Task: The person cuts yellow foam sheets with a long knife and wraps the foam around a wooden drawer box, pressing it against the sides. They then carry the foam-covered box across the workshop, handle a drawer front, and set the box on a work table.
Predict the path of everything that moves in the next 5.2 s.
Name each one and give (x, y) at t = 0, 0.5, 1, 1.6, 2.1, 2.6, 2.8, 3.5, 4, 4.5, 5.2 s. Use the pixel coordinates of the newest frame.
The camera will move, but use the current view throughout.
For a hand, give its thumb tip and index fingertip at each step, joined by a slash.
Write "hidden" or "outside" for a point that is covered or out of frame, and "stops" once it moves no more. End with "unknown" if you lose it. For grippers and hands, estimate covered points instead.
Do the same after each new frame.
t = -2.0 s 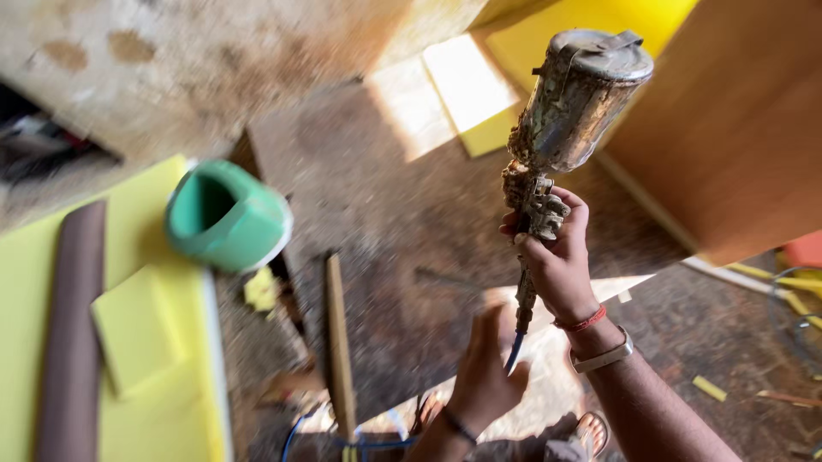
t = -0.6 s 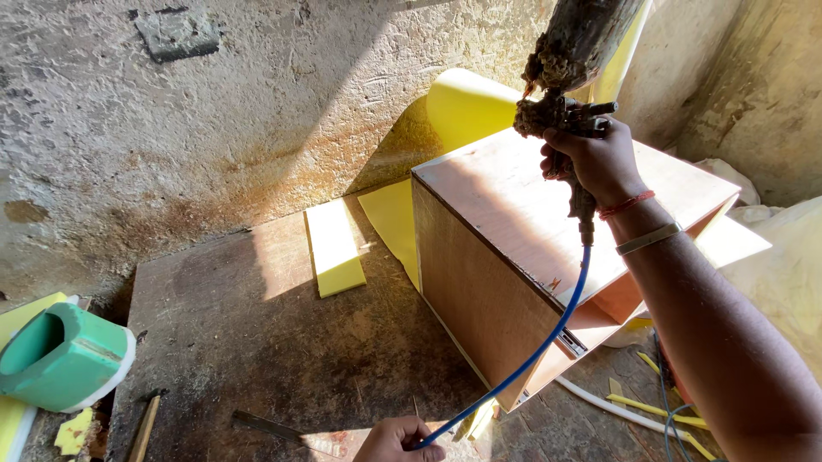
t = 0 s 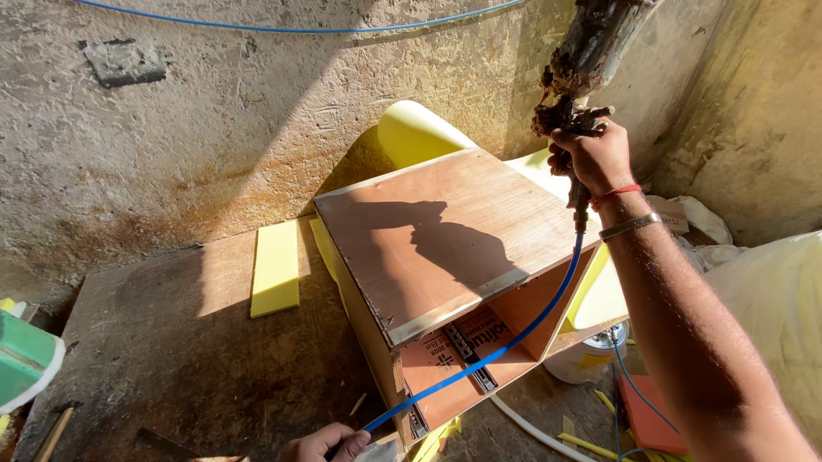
metal spray gun with cup: (578, 92) (682, 151) (803, 235) (587, 366) (471, 240) (561, 236) (581, 263) (690, 217) (690, 163) (796, 273) (478, 356)
blue air hose: (495, 355) (583, 412) outside outside outside outside outside outside outside outside outside
left hand: (359, 427)/(355, 439) (395, 430)/(388, 441) outside outside outside outside outside outside/(396, 458) (421, 457)/(406, 454) outside outside
right hand: (557, 132)/(561, 132) (649, 188)/(648, 176) (754, 274)/(753, 249) (609, 392)/(602, 380) (488, 273)/(490, 239) (577, 273)/(574, 265) (587, 295)/(583, 288) (659, 259)/(658, 232) (650, 204)/(655, 168) (748, 314)/(748, 277) (491, 349)/(497, 316)

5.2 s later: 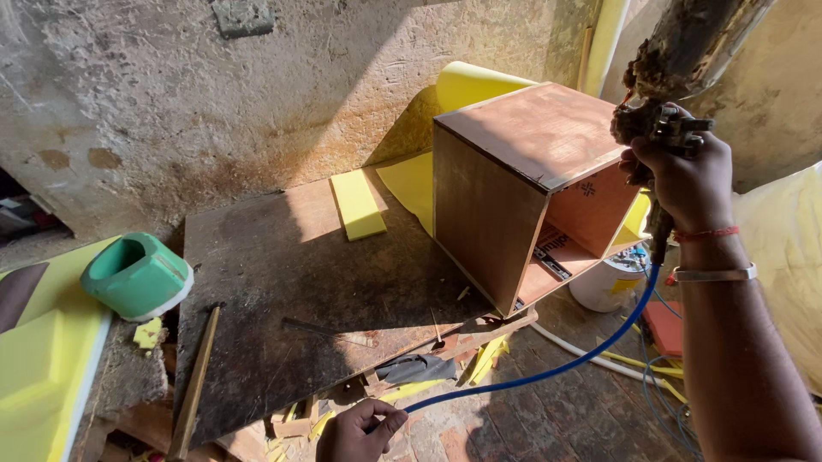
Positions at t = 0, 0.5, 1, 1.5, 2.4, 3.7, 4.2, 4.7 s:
metal spray gun with cup: (668, 100) (281, 241) (131, 319) (156, 336) stops
blue air hose: (546, 375) outside outside outside (188, 453) stops
large yellow foam sheet: (462, 92) (462, 92) (462, 92) (462, 92) (462, 92) (612, 169) (592, 128) (555, 55)
left hand: (399, 416)/(393, 423) outside outside (117, 454)/(124, 452) (397, 361)/(402, 358) (676, 220)/(677, 216) (675, 86)/(659, 64) unknown
right hand: (641, 139)/(643, 120) (294, 277)/(298, 257) (136, 354)/(158, 333) (173, 373)/(203, 339) (510, 421)/(507, 420) (613, 217)/(590, 226) unknown

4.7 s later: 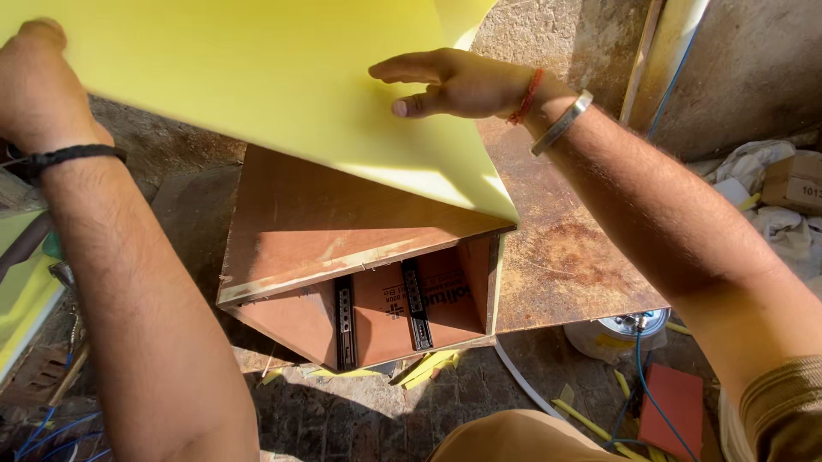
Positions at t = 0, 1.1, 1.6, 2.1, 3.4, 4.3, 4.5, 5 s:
large yellow foam sheet: (295, 77) (295, 114) (269, 177) (259, 204) (301, 190) (300, 185) (304, 196) (357, 198)
right hand: (398, 113)/(381, 75) (473, 141)/(474, 115) (441, 217)/(427, 170) (398, 236)/(374, 202) (397, 110)/(385, 74) (328, 127)/(313, 106) (324, 146)/(308, 124) (415, 95)/(441, 65)

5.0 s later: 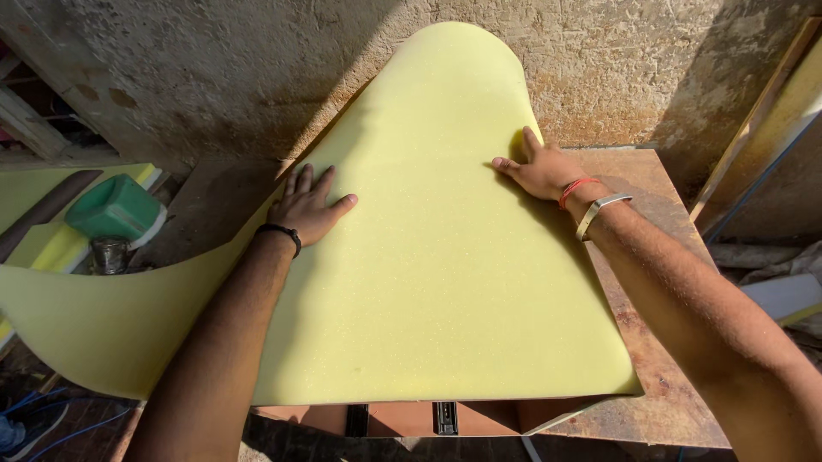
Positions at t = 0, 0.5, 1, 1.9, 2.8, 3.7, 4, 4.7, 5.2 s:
large yellow foam sheet: (405, 250) (418, 234) (384, 191) (271, 295) (271, 295) (322, 265) (332, 261) (319, 243) (329, 224)
long knife: hidden hidden hidden (124, 380) (174, 353) outside outside (66, 343) (214, 238)
left hand: (355, 202)/(328, 167) (342, 184)/(321, 156) (250, 339)/(255, 293) (101, 443)/(149, 416) (125, 409)/(147, 398) (241, 424)/(248, 375) (268, 389)/(265, 372) (261, 417)/(273, 403) (290, 415)/(298, 408)
right hand: (498, 161)/(532, 128) (435, 211)/(442, 164) (288, 273)/(262, 229) (209, 401)/(219, 381) (222, 376)/(237, 377) outside outside (243, 276)/(261, 276) (295, 191)/(308, 195)

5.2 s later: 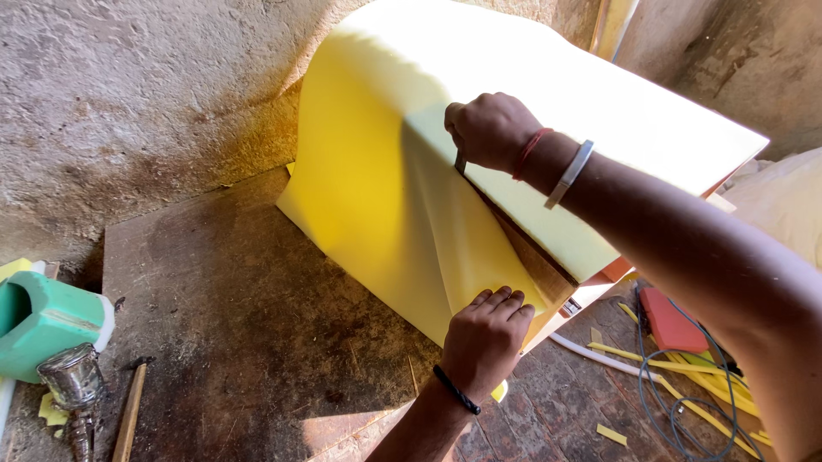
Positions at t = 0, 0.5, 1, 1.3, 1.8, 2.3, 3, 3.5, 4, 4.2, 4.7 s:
large yellow foam sheet: (430, 167) (409, 150) (385, 136) (379, 149) (403, 135) (403, 113) (396, 124) (412, 126) (424, 129) (417, 128) (429, 133)
long knife: (460, 154) (428, 89) (403, 89) (500, 101) (536, 230) (422, 41) (386, 52) (412, 72) (490, 38) (505, 50) (538, 28)
left hand: (527, 316)/(526, 309) (490, 326)/(499, 322) (401, 317)/(422, 322) (215, 269)/(212, 260) (409, 238)/(386, 188) (403, 154)/(389, 109) (397, 145)/(394, 123) (398, 148)/(398, 126) (387, 151)/(384, 129) (376, 147)/(374, 126) (483, 136)/(451, 107)
right hand: (460, 112)/(466, 114) (424, 35)/(429, 42) (413, 34)/(420, 43) (553, 47)/(551, 56) (608, 200)/(605, 202) outside outside/(412, 11) (416, 40)/(434, 55) outside/(504, 19) (497, 15)/(506, 36) (521, 3)/(532, 22)

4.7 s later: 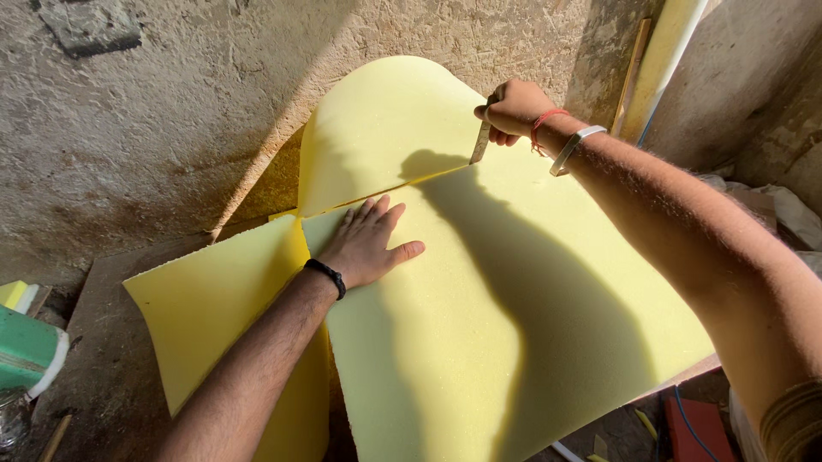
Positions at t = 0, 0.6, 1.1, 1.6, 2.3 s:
large yellow foam sheet: (385, 218) (435, 215) (414, 219) (417, 217) (420, 225)
long knife: (484, 132) (528, 110) (500, 143) (501, 166) (477, 232)
left hand: (416, 245)/(394, 202) (489, 197)/(448, 168) (451, 148)/(407, 149) (428, 152)/(399, 141) (416, 154)/(392, 145)
right hand: (482, 96)/(495, 116) (538, 61)/(544, 81) (512, 119)/(515, 134) (510, 153)/(507, 163) (484, 222)/(484, 228)

